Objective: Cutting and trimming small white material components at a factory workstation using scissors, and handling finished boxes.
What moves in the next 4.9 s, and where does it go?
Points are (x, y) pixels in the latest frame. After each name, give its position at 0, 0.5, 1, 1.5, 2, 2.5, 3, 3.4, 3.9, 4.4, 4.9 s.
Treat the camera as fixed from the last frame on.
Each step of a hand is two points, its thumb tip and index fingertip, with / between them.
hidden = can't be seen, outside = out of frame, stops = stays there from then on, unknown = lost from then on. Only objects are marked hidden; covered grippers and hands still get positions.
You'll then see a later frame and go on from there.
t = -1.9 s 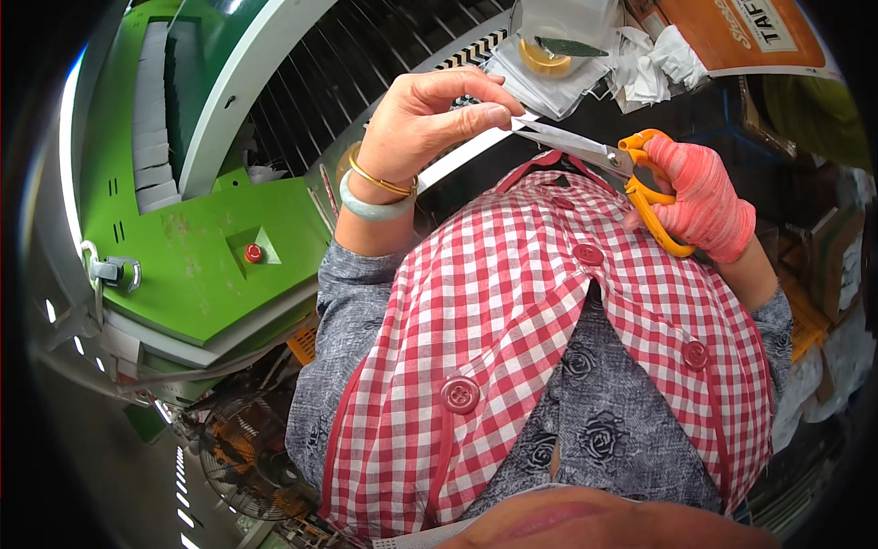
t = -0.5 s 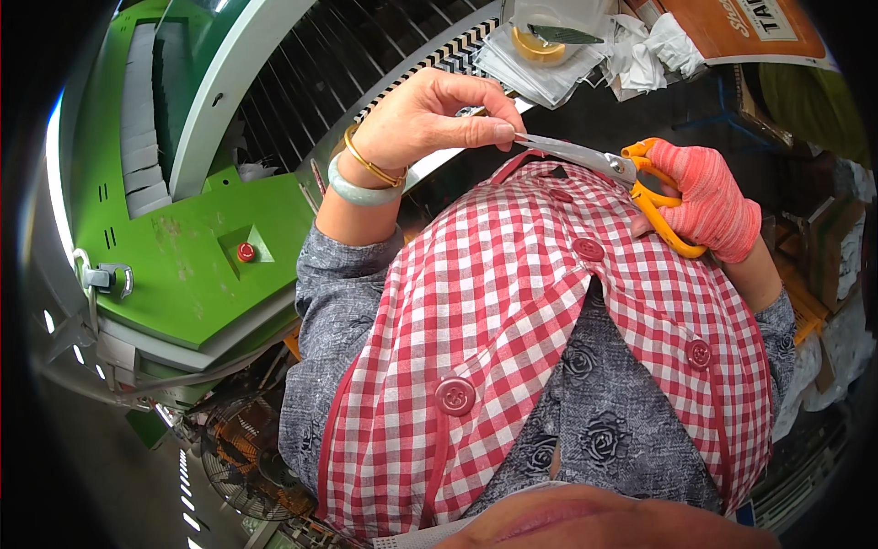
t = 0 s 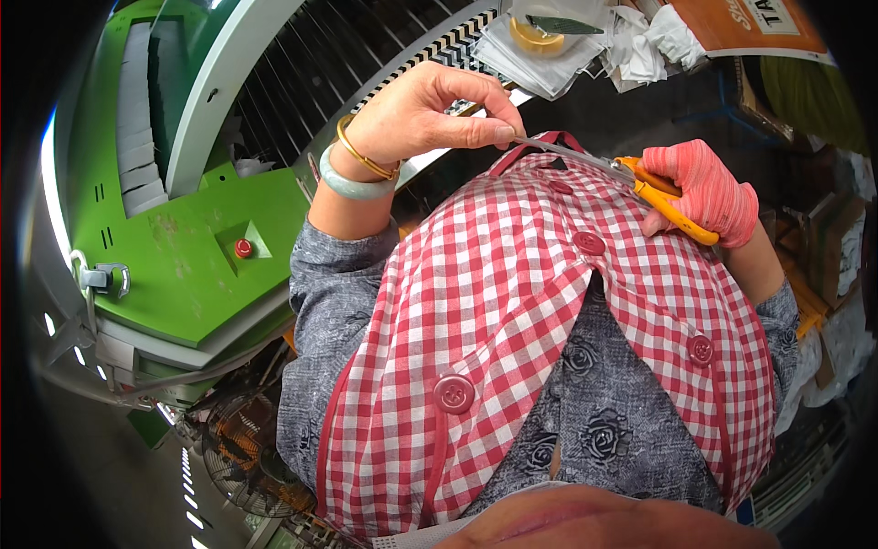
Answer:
orange-handled scissors: (620, 173) (617, 175) (609, 172) (609, 175) (604, 180) (601, 182) (595, 181) (637, 124) (607, 132) (605, 124) (601, 123)
right hand: (639, 222)/(640, 185) (637, 227)/(634, 195) (633, 238)/(630, 193) (632, 236)/(630, 194) (627, 242)/(625, 202) (623, 238)/(624, 207) (614, 236)/(613, 198) (640, 198)/(638, 151) (628, 182)/(658, 122) (622, 185)/(651, 121) (614, 185)/(641, 119)

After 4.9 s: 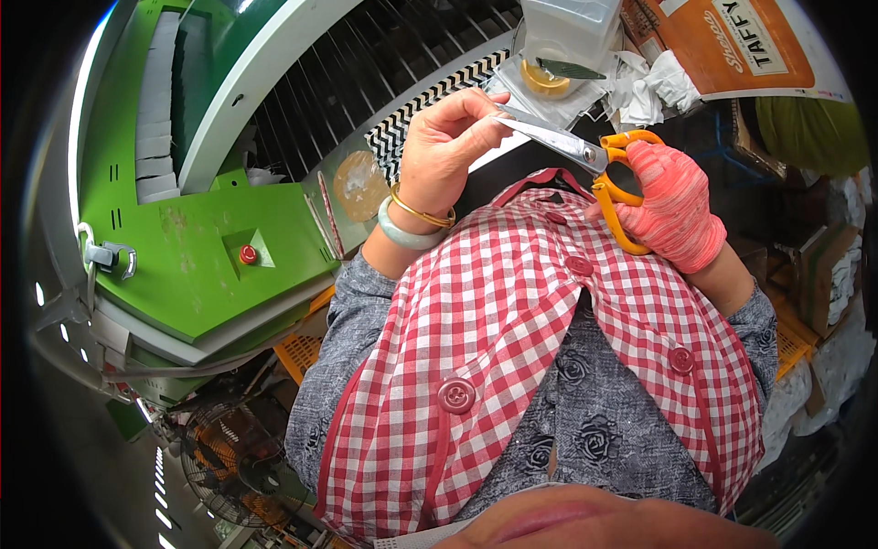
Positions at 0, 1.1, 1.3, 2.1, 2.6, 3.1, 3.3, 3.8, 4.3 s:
orange-handled scissors: (591, 155) (591, 153) (594, 144) (583, 152) (574, 149) (621, 96) (614, 56) (609, 64) (592, 70)
left hand: (506, 126)/(502, 131) (508, 115)/(505, 124) (509, 117)/(504, 128) (497, 129)/(494, 135) (490, 124)/(492, 128) (526, 130)/(520, 132) (558, 137)/(548, 135) (577, 141)/(561, 134) (562, 149)/(551, 151)
right hand: (600, 201)/(620, 152) (610, 195)/(619, 154) (598, 198)/(617, 144) (596, 193)/(614, 149) (595, 188)/(604, 144) (611, 157)/(605, 147) (603, 139)/(582, 131) (598, 142)/(574, 127) (589, 154)/(566, 149)

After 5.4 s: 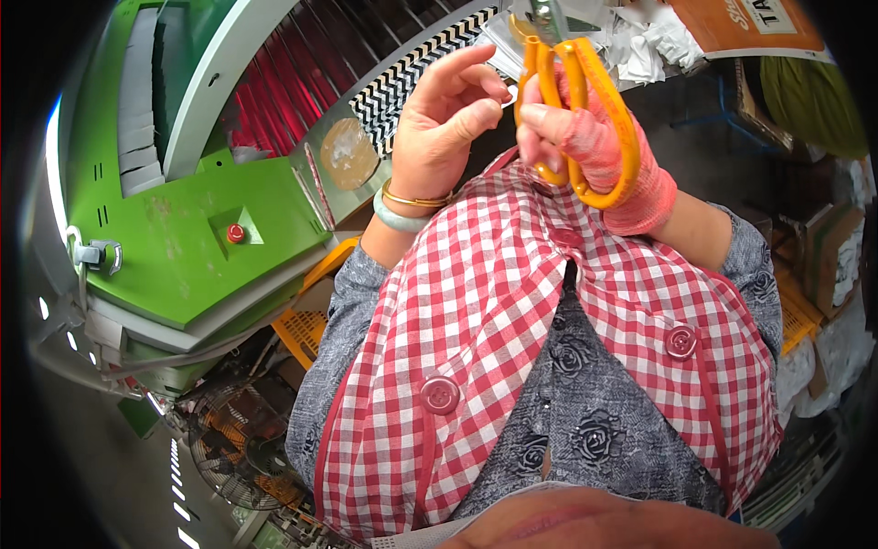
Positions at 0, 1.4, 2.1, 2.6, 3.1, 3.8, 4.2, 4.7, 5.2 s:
orange-handled scissors: (546, 21) (509, 130) (507, 136) (505, 131) stops
left hand: (490, 109)/(500, 93) (391, 118)/(412, 123) (402, 124)/(413, 119) (388, 126)/(408, 122) (392, 134)/(402, 123) (397, 128)/(408, 121) (396, 121)/(409, 115) (381, 123)/(395, 115) (385, 129)/(398, 125)
right hand: (528, 112)/(527, 122) (525, 198)/(545, 112) (525, 194)/(540, 123) (519, 180)/(532, 123) (520, 181)/(528, 126) (517, 197)/(534, 129) (518, 188)/(537, 128) (521, 171)/(534, 115) (526, 175)/(541, 118)

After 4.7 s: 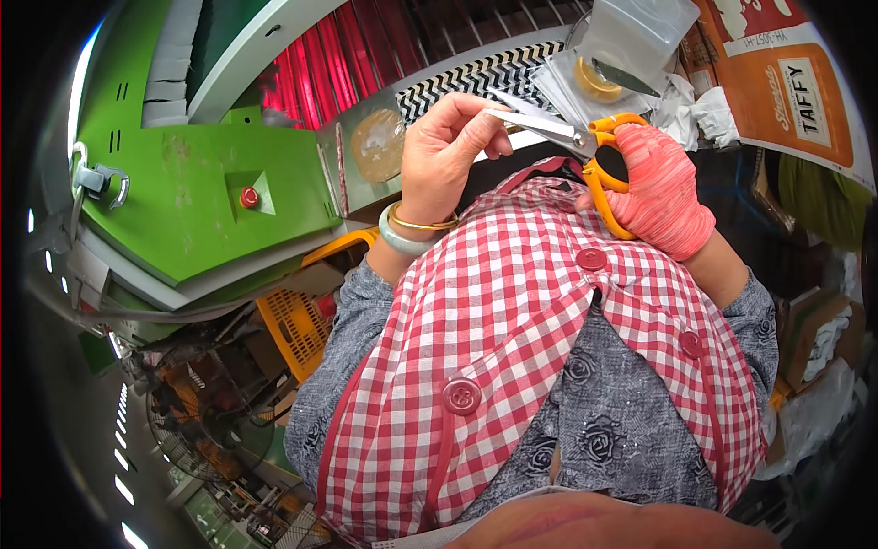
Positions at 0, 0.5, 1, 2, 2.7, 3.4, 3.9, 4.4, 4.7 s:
orange-handled scissors: (582, 141) (578, 147) (578, 148) (573, 153) (575, 152) (576, 149) (580, 148) (600, 138) (593, 151)
left hand: (491, 118)/(501, 114) (493, 124)/(500, 124) (495, 124)/(501, 120) (496, 130)/(502, 124) (497, 130)/(503, 123) (499, 125)/(505, 120) (511, 124)/(518, 123) (513, 141)/(519, 137) (496, 141)/(505, 134)
right hand: (590, 182)/(610, 139) (591, 186)/(612, 142) (591, 200)/(612, 143) (584, 194)/(596, 147) (589, 182)/(598, 143) (592, 182)/(599, 144) (587, 190)/(602, 143) (587, 199)/(603, 141) (592, 189)/(606, 144)

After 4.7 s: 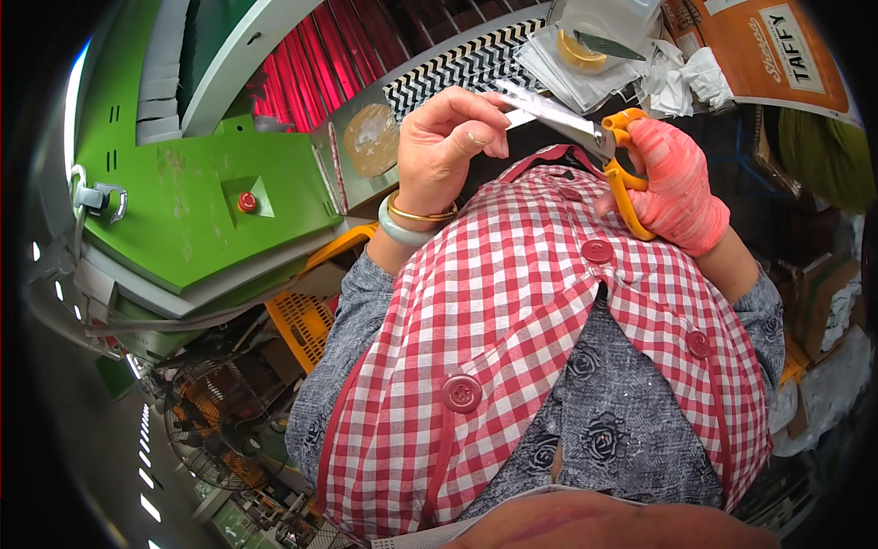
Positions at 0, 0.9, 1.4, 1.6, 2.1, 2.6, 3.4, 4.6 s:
orange-handled scissors: (601, 140) (609, 149) (613, 154) (611, 157) (598, 133) (594, 128) (603, 131) (602, 141)
left hand: (491, 129)/(502, 122) (495, 116)/(506, 108) (504, 122)/(513, 116) (506, 122)/(516, 117) (513, 105)/(525, 107) (508, 105)/(517, 99) (518, 103)/(528, 99) (523, 119)/(526, 114)
right hand: (600, 182)/(616, 133) (627, 183)/(641, 140) (637, 186)/(647, 145) (624, 189)/(638, 148) (608, 176)/(625, 128) (603, 175)/(624, 124) (612, 177)/(633, 129) (610, 182)/(630, 137)

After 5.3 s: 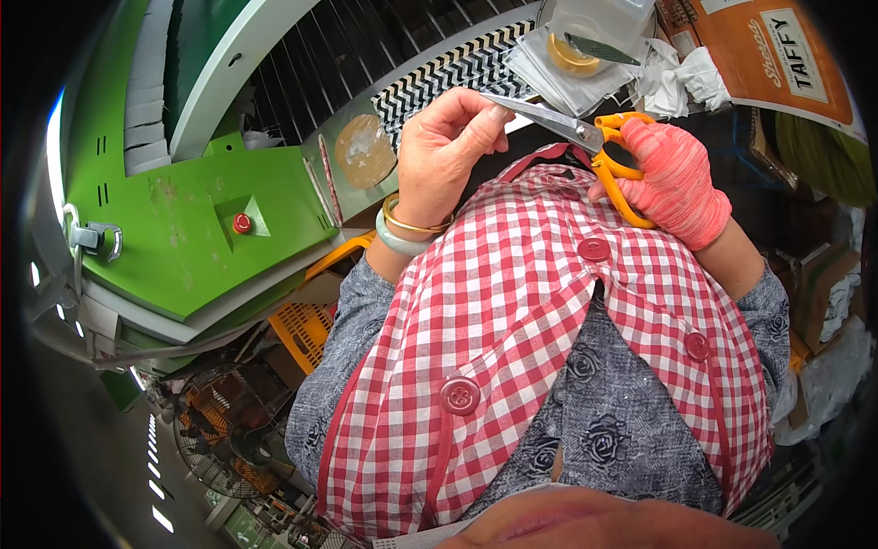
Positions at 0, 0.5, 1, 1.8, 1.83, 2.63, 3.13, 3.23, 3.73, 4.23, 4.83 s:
orange-handled scissors: (586, 135) (585, 128) (620, 110) (622, 65) (622, 64) (639, 81) (652, 67) (657, 52) (604, 81) (556, 103) (537, 127)
left hand: (498, 113)/(505, 114) (487, 126)/(493, 125) (528, 141)/(525, 134) (606, 137)/(585, 142) (609, 137)/(586, 144) (622, 154)/(624, 147) (629, 139)/(633, 125) (611, 115)/(613, 103) (491, 105)/(505, 115) (454, 123)/(469, 126) (419, 125)/(432, 118)
right hand: (594, 187)/(613, 131) (581, 184)/(600, 126) (602, 160)/(616, 126) (628, 132)/(615, 142) (630, 133)/(615, 142) (644, 155)/(624, 148) (649, 138)/(639, 131) (652, 124)/(637, 118) (593, 148)/(599, 154) (552, 175)/(569, 174) (530, 189)/(548, 190)

